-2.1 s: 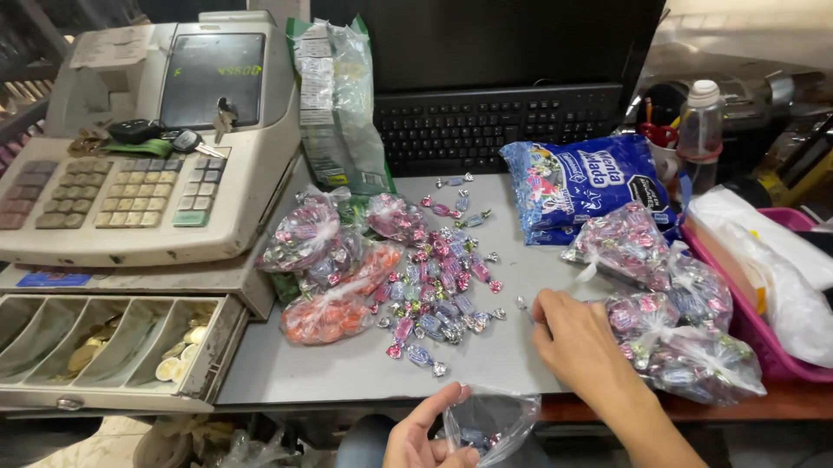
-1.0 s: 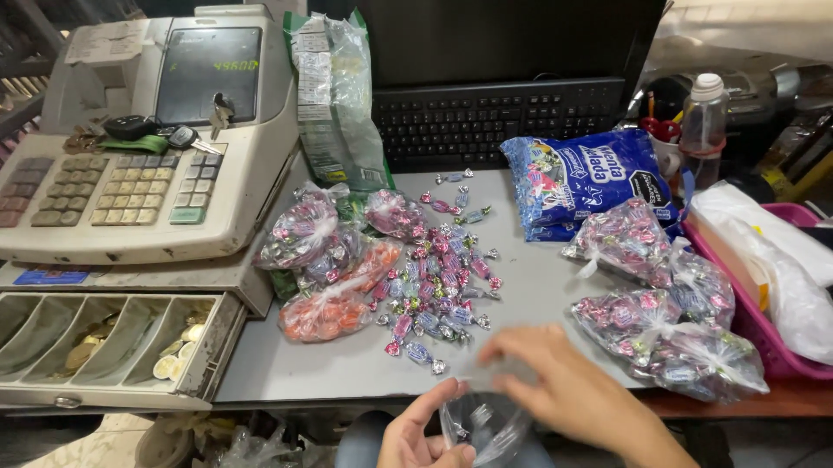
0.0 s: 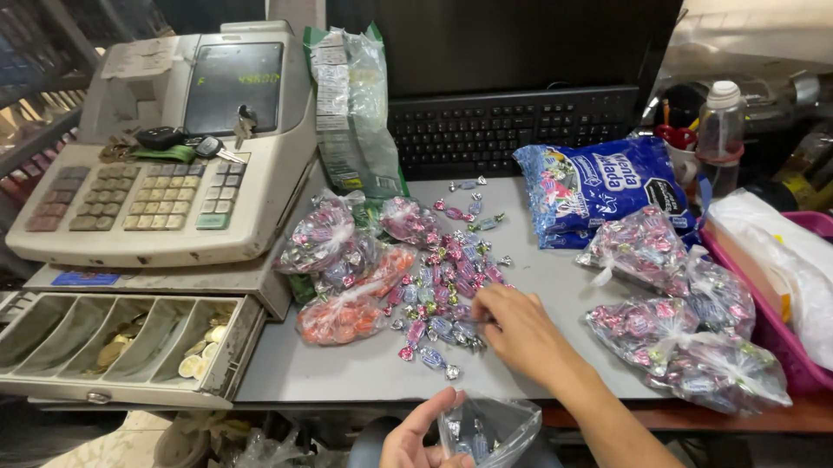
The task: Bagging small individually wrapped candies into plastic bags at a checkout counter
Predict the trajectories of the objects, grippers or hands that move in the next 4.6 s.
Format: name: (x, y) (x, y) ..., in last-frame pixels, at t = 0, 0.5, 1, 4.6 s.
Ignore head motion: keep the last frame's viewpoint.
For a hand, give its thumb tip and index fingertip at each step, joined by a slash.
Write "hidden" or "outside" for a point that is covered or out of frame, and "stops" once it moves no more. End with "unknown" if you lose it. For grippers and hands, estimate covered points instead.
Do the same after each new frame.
right hand: (489, 326)/(481, 323) (489, 347)/(485, 335) (510, 389)/(519, 389) (552, 366)/(559, 375)

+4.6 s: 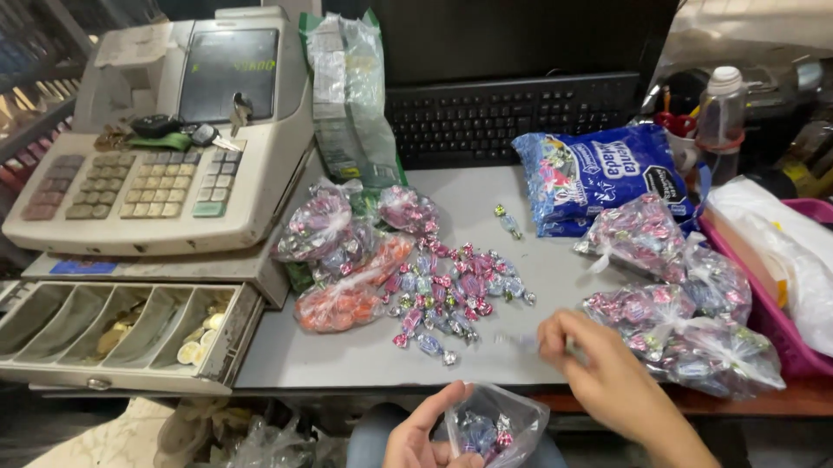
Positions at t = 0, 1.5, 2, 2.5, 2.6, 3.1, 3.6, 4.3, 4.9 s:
clear plastic bag of candies: (496, 426) hidden hidden (429, 422) (428, 409) (491, 436) (502, 416) (495, 414) (524, 442)

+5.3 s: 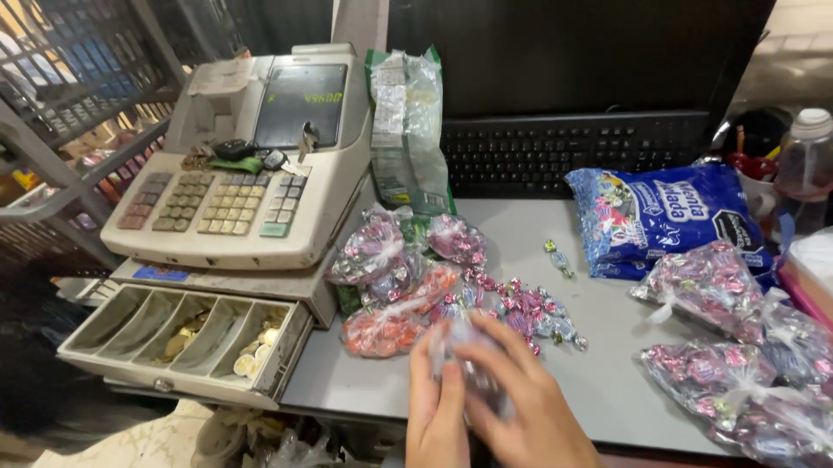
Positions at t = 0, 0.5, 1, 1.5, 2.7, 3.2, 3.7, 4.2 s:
clear plastic bag of candies: (466, 364) (425, 237) (420, 231) stops
empty clear plastic bag: hidden hidden hidden hidden hidden outside (536, 462) (533, 449)
left hand: (449, 360)/(446, 324) (440, 280)/(430, 256) (761, 458)/(749, 441) outside outside/(767, 459) (518, 463)/(515, 435) outside outside
right hand: (463, 391)/(453, 351) (444, 285)/(427, 257) outside/(769, 449) outside outside outside/(634, 448) outside (571, 345)/(575, 345)

